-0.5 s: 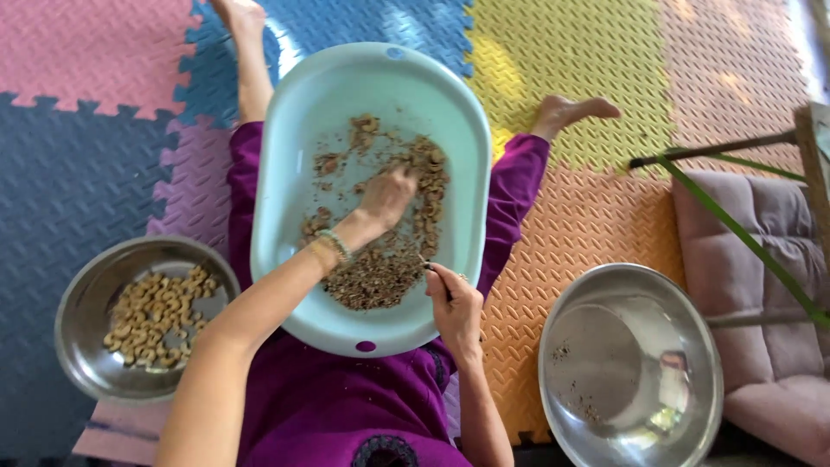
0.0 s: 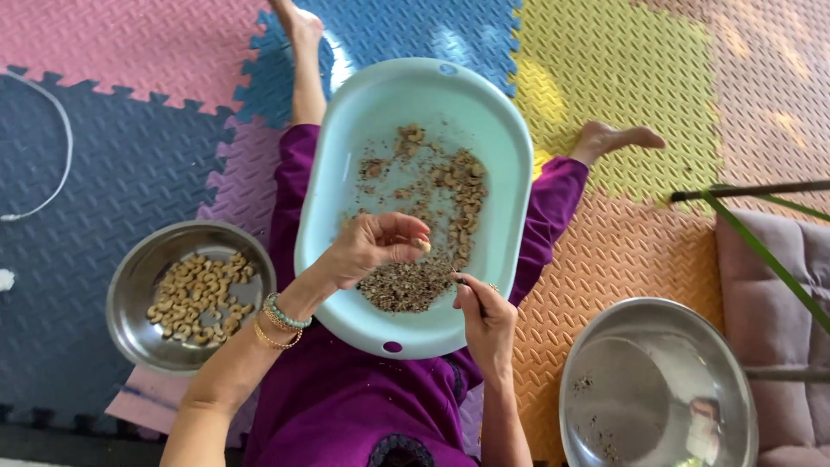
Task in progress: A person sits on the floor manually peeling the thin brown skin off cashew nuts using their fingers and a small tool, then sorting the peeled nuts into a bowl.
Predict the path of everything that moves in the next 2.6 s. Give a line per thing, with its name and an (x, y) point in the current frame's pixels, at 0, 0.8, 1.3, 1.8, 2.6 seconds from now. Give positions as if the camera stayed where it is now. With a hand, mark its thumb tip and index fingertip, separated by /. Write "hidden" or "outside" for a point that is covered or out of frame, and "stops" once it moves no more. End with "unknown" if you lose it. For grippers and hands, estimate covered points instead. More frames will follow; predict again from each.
cashew nut: (423, 245) (416, 253) (418, 261) (416, 264) (412, 274)
small peeling knife: (463, 283) (443, 281) (433, 281) (431, 283) (422, 288)
left hand: (419, 253)/(425, 231) (403, 255)/(417, 239) (410, 269)/(419, 248) (411, 279)/(418, 253) (406, 285)/(413, 262)
right hand: (463, 288)/(455, 277) (446, 287)/(438, 277) (436, 286)/(430, 279) (434, 289)/(427, 277) (428, 293)/(421, 282)

